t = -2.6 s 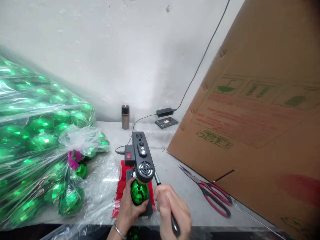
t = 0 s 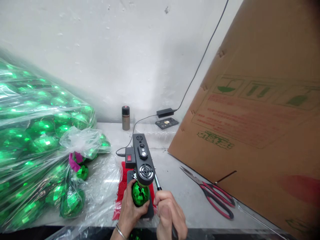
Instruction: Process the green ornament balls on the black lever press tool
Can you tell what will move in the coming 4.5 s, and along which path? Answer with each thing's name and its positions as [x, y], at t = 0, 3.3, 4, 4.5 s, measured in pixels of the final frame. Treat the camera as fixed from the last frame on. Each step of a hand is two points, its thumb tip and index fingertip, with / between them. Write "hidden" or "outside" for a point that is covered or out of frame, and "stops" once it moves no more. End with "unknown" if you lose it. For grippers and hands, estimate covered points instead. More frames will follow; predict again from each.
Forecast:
green faceted ornament ball: [104, 143] [103, 160] [129, 199] [134, 197]
left hand: [144, 198]/[134, 181] [112, 154]/[106, 152] [134, 193]/[124, 178] [139, 195]/[128, 178]

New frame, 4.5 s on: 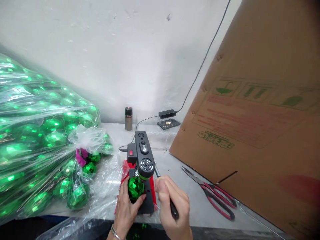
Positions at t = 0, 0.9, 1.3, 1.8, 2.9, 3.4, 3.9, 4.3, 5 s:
green faceted ornament ball: [136, 188] [135, 189] [136, 191] [126, 190] [142, 191] stops
left hand: [141, 191]/[130, 175] [138, 193]/[128, 177] [140, 195]/[129, 180] [125, 189]/[122, 180] [147, 196]/[137, 178] stops
right hand: [161, 183]/[157, 201] [162, 185]/[158, 201] [163, 186]/[158, 202] [162, 185]/[158, 201] [161, 189]/[157, 203] [162, 191]/[155, 208] stops

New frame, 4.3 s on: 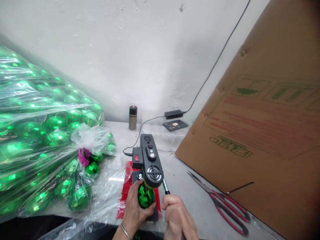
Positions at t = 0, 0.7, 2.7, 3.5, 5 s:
green faceted ornament ball: [110, 149] [110, 149] [110, 162] [141, 196] [146, 195]
left hand: [150, 200]/[141, 181] [150, 199]/[142, 181] [109, 153]/[110, 154] [143, 203]/[134, 183] [149, 201]/[140, 181]

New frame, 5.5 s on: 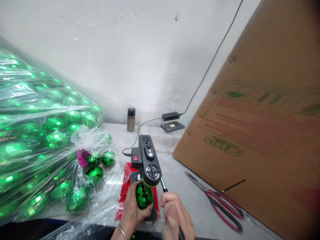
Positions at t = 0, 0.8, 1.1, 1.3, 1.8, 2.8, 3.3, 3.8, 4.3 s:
green faceted ornament ball: [108, 158] [108, 158] [108, 158] [108, 158] [108, 158] [128, 181] [139, 193] [145, 194] [145, 195]
press lever with black grip: [173, 214] [172, 215] [166, 214] [171, 213] [172, 210] [175, 204] [176, 207] [176, 209] [173, 211]
left hand: [146, 201]/[139, 182] [147, 201]/[140, 181] [148, 200]/[140, 181] [147, 199]/[139, 180] [124, 211]/[123, 195] unknown
right hand: [170, 203]/[161, 217] [170, 205]/[161, 219] [166, 210]/[158, 222] [169, 203]/[160, 217] [169, 197]/[163, 214] [168, 187]/[165, 209] [169, 191]/[166, 209] [169, 195]/[166, 212] [170, 199]/[163, 217]

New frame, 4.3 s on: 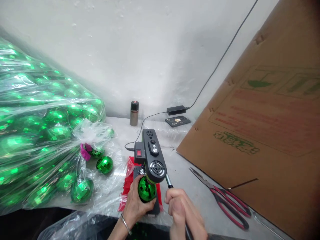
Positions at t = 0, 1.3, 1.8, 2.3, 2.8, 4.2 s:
green faceted ornament ball: [105, 165] [105, 165] [105, 165] [105, 165] [105, 165] [146, 192]
press lever with black grip: [179, 211] [178, 212] [178, 211] [185, 205] [178, 207] [182, 209]
left hand: [152, 198]/[142, 175] [151, 199]/[143, 175] [152, 199]/[144, 175] [151, 201]/[142, 175] [123, 214]/[127, 201] [147, 196]/[139, 178]
right hand: [175, 198]/[168, 216] [175, 202]/[167, 220] [171, 203]/[164, 220] [179, 185]/[169, 203] [174, 193]/[168, 214] [175, 194]/[171, 215]

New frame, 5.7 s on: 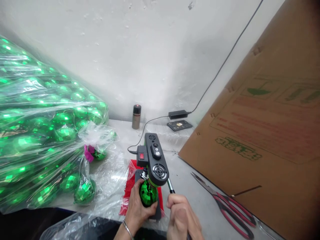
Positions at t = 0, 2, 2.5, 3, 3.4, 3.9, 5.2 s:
green faceted ornament ball: [99, 153] [99, 155] [115, 177] [133, 188] [145, 191] [150, 194] [149, 193]
press lever with black grip: [180, 215] hidden [183, 208] [185, 208] [185, 212] [186, 213] [180, 215]
left hand: [152, 201]/[142, 180] [110, 149]/[105, 146] [116, 170]/[117, 165] [132, 183]/[127, 174] [147, 195]/[135, 178] [153, 199]/[143, 183] [152, 199]/[144, 183]

